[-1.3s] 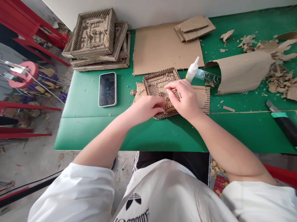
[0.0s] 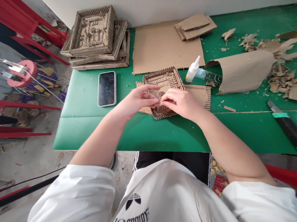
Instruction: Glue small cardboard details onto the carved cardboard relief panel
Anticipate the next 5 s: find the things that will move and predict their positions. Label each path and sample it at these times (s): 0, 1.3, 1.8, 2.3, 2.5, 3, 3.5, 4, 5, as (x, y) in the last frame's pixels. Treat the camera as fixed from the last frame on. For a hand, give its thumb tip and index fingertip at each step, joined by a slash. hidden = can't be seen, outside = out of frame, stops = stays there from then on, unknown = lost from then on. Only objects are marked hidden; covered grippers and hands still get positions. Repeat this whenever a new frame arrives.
small cardboard strip: (159, 103) (161, 108) stops
left hand: (159, 101)/(161, 89) (149, 97)/(148, 87) (157, 109)/(158, 113) (159, 112)/(159, 116) (159, 112)/(160, 116) (160, 112)/(160, 115) (161, 111)/(160, 114) (153, 104)/(156, 105) (153, 104)/(151, 112)
right hand: (161, 103)/(162, 104) (162, 107)/(163, 108) (162, 110)/(163, 112) (162, 110)/(163, 112) (164, 109)/(165, 112) (164, 109)/(165, 113) (164, 110)/(166, 112) (163, 109)/(164, 110) (163, 109)/(167, 112)

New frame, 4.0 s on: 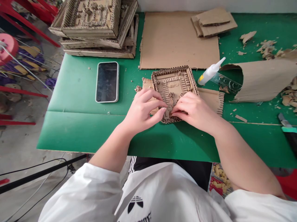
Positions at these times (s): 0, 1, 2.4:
left hand: (165, 108)/(167, 109) (164, 107)/(159, 115) (166, 115)/(166, 121)

